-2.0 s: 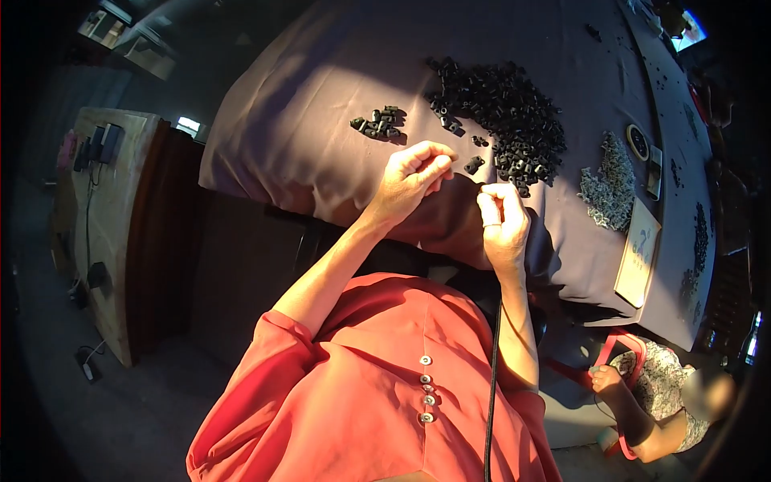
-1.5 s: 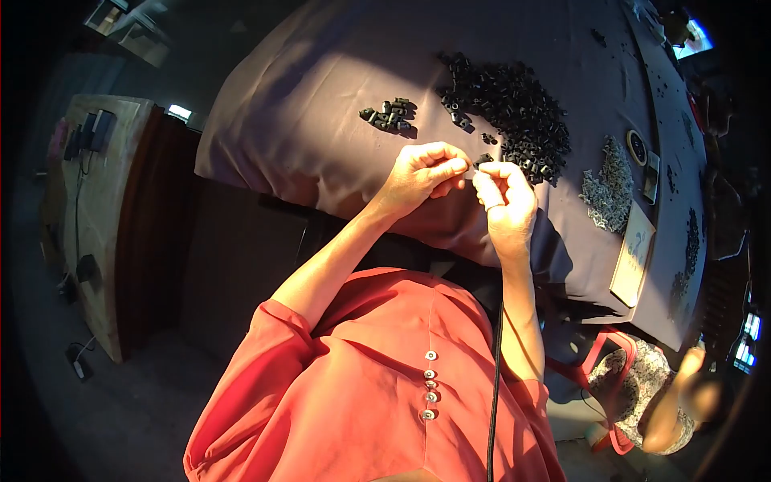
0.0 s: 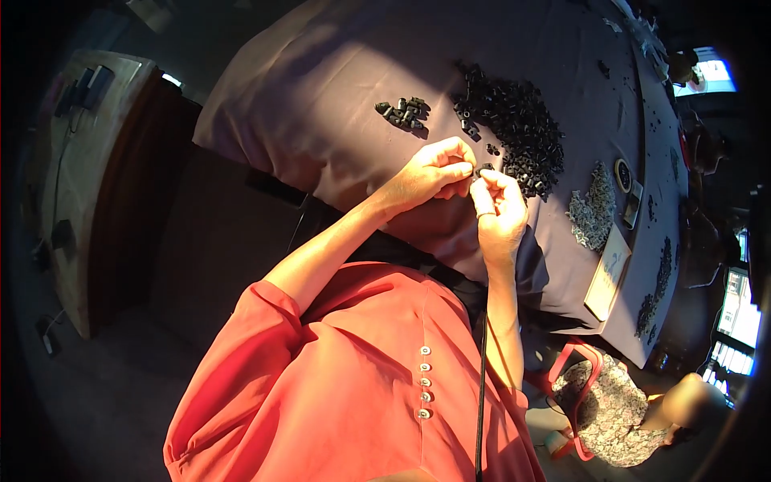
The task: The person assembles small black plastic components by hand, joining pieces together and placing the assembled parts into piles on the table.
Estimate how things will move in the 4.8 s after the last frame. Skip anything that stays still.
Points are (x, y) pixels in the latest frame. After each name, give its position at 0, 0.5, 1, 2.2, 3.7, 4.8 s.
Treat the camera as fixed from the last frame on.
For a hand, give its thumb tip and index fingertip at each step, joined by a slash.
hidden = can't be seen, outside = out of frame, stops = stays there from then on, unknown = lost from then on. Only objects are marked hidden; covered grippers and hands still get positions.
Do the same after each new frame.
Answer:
small black plastic piece: (475, 172) (478, 178) (475, 174) (469, 163) (477, 190) (477, 200)
small black plastic piece: (495, 152) (495, 152) (495, 152) (485, 151) (481, 191) (481, 199)
left hand: (471, 167)/(474, 168) (474, 172)/(475, 175) (468, 173)/(470, 175) (462, 159)/(466, 160) (471, 193)/(471, 194) (474, 209)/(470, 211)
right hand: (478, 184)/(482, 175) (474, 186)/(483, 175) (466, 183)/(473, 169) (491, 148)/(494, 145) (474, 198)/(486, 202) (470, 211)/(485, 210)

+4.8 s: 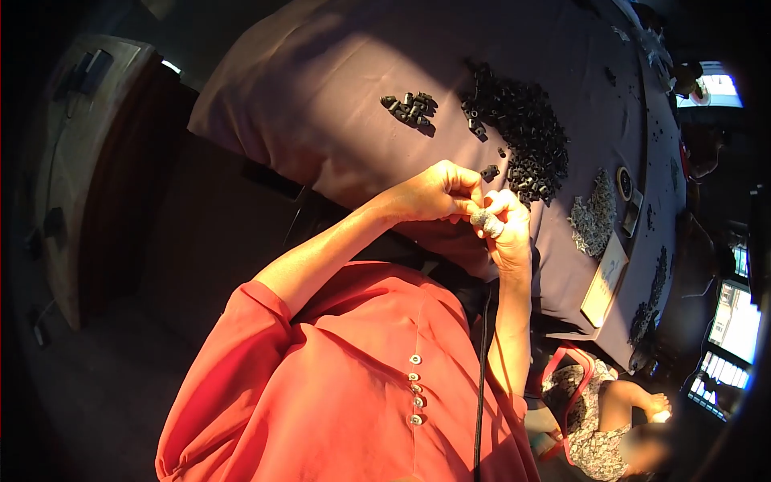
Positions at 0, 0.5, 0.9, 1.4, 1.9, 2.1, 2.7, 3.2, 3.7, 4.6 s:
small black plastic piece: (483, 204) (488, 195) (490, 172) (429, 100) hidden hidden hidden hidden hidden hidden
small black plastic piece: (487, 202) (490, 195) (492, 171) (429, 98) hidden hidden hidden hidden hidden hidden
tiny metal spring: hidden hidden hidden hidden hidden hidden (572, 218) (550, 209) (529, 209) (494, 182)
left hand: (480, 213)/(476, 215) (482, 201)/(484, 199) (478, 172)/(481, 173) (482, 194)/(480, 198) (481, 189)/(481, 190) (482, 187)/(485, 185) (484, 184)/(485, 184) (485, 186)/(484, 187) (491, 181)/(488, 169) (485, 185)/(493, 179)
right hand: (475, 214)/(491, 214) (481, 198)/(490, 202) (484, 182)/(489, 165) (443, 105)/(441, 89) (549, 156)/(550, 145) (594, 214)/(595, 208) (575, 222)/(574, 220) (552, 216)/(556, 213) (532, 214)/(533, 214) (500, 191)/(505, 185)

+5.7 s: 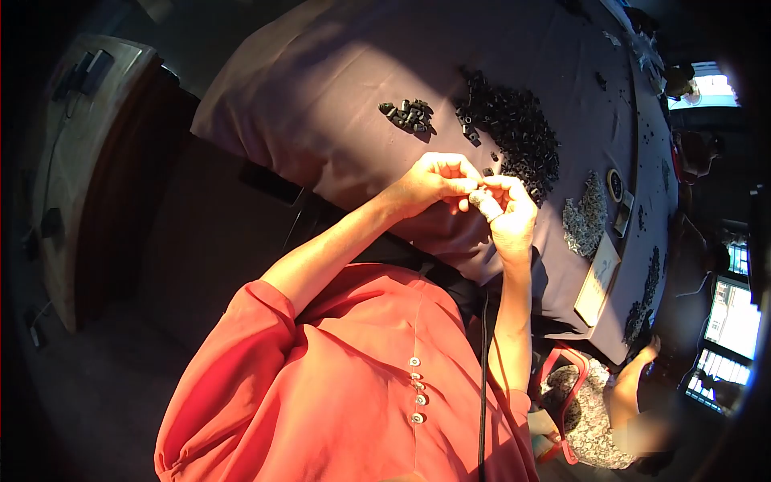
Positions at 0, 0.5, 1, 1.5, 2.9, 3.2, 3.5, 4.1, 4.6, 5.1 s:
small black plastic piece: (479, 186) (475, 174) (476, 175) (479, 179) (479, 193) (478, 193) (479, 188) (496, 150) (429, 115) hidden
small black plastic piece: (494, 157) (490, 153) (487, 184) (484, 181) (484, 192) (481, 193) (482, 186) (498, 150) (432, 115) hidden
left hand: (474, 186)/(478, 186) (469, 171)/(474, 170) (471, 171)/(475, 170) (474, 178)/(477, 177) (475, 193)/(476, 196) (474, 197)/(473, 201) (472, 193)/(476, 190) (477, 190)/(475, 196) (478, 207)/(477, 214) (479, 197)/(478, 201)
right hand: (478, 196)/(484, 183) (492, 152)/(494, 151) (490, 189)/(488, 180) (482, 189)/(485, 181) (477, 199)/(485, 201) (474, 200)/(482, 202) (471, 191)/(480, 187) (488, 155)/(491, 142) (426, 129)/(429, 103) (531, 145)/(534, 132)

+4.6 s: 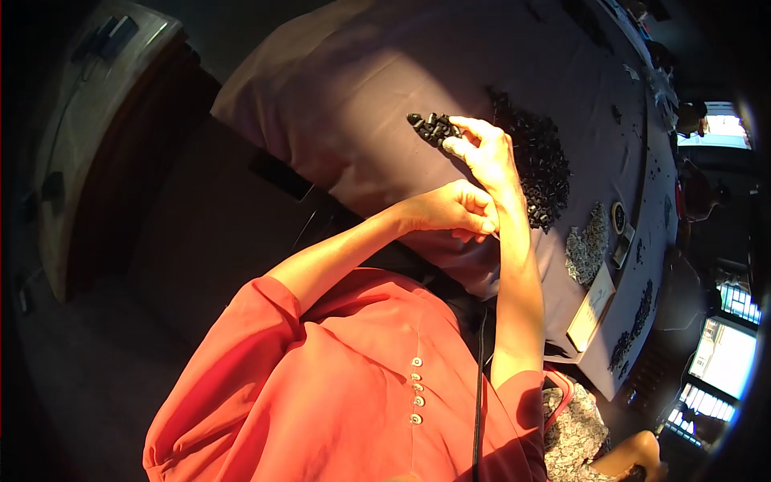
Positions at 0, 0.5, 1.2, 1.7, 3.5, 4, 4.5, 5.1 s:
tiny metal spring: hidden hidden hidden hidden (558, 250) (529, 227) (499, 216) (497, 217)
left hand: (494, 229)/(492, 234) (496, 219)/(494, 223) (496, 214)/(498, 213) (496, 211)/(499, 211) (494, 209)/(497, 208) (496, 215)/(497, 215) (499, 218)/(496, 220) (498, 209)/(490, 216)
right hand: (451, 145)/(456, 120) (550, 174)/(553, 161) (570, 259)/(572, 256) (569, 259)/(569, 256) (558, 254)/(561, 252) (528, 239)/(527, 231) (501, 222)/(501, 218) (497, 222)/(506, 216)

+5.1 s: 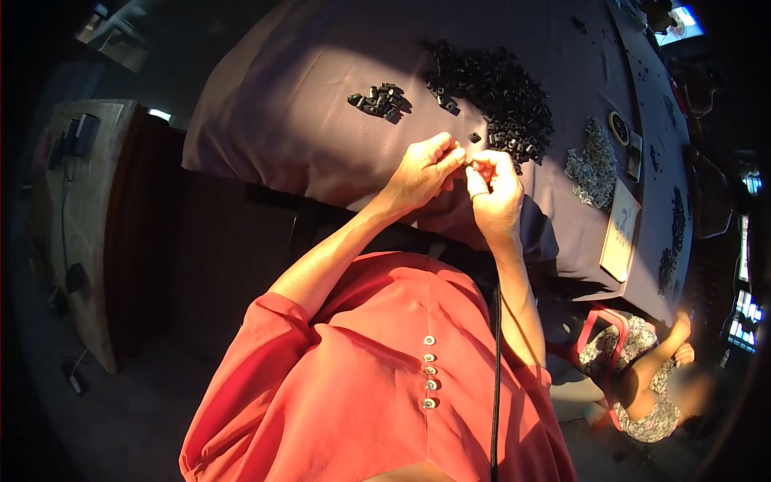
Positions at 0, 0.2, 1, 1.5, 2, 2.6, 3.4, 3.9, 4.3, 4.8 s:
small black plastic piece: (473, 137) (473, 137) (473, 137) (469, 140) (463, 143) (465, 158) (463, 150) (462, 147) stops
tiny metal spring: (467, 163) (500, 161) (467, 163) (511, 169) (497, 170) (473, 157) (468, 152) hidden hidden hidden
left hand: (464, 153)/(459, 164) (462, 152)/(459, 163) (464, 154)/(462, 166) (483, 147)/(474, 142) (465, 148)/(469, 148) (464, 159)/(471, 157) (460, 148)/(466, 151) (459, 146)/(465, 151) (460, 146)/(466, 150) (455, 145)/(464, 144)
right hand: (469, 167)/(476, 158) (499, 168)/(506, 158) (470, 172)/(476, 164) (514, 174)/(512, 173) (502, 177)/(504, 176) (482, 160)/(484, 159) (482, 158)/(478, 145) (483, 119)/(485, 114) (487, 119)/(486, 113) (480, 124)/(484, 119)

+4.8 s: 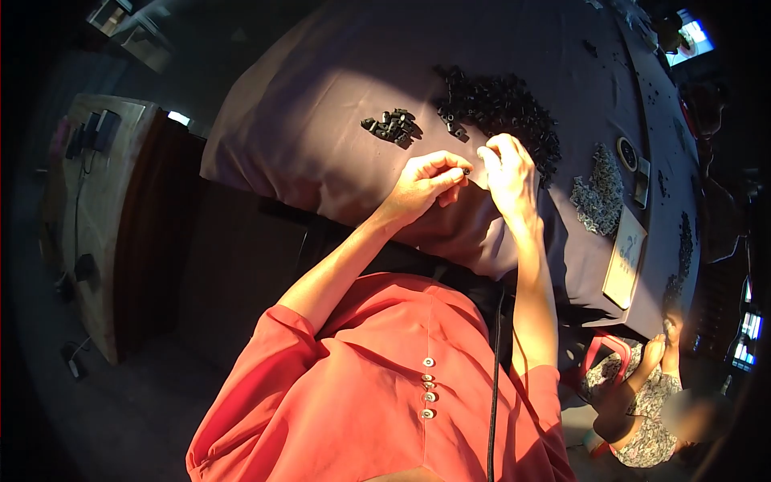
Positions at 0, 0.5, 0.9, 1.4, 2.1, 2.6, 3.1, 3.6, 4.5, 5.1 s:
small black plastic piece: (465, 171) (470, 182) (472, 184) (466, 182) (470, 187) (470, 190) (471, 187) (470, 190) (475, 174) (413, 125)
small black plastic piece: (488, 147) (474, 179) (476, 180) (471, 182) (474, 186) (472, 189) (474, 186) (473, 189) (478, 174) (416, 124)
left hand: (461, 172)/(470, 171) (466, 177)/(470, 180) (468, 179)/(472, 180) (466, 179)/(468, 183) (469, 189)/(467, 193) (470, 195)/(466, 200) (464, 185)/(464, 191) (466, 194)/(465, 197) (464, 175)/(464, 179) (468, 213)/(468, 217)
right hand: (486, 151)/(490, 147) (481, 181)/(479, 174) (482, 181)/(480, 176) (474, 185)/(477, 180) (470, 193)/(479, 192) (463, 201)/(476, 197) (466, 191)/(474, 189) (464, 200)/(476, 197) (470, 187)/(473, 170) (409, 139)/(416, 118)

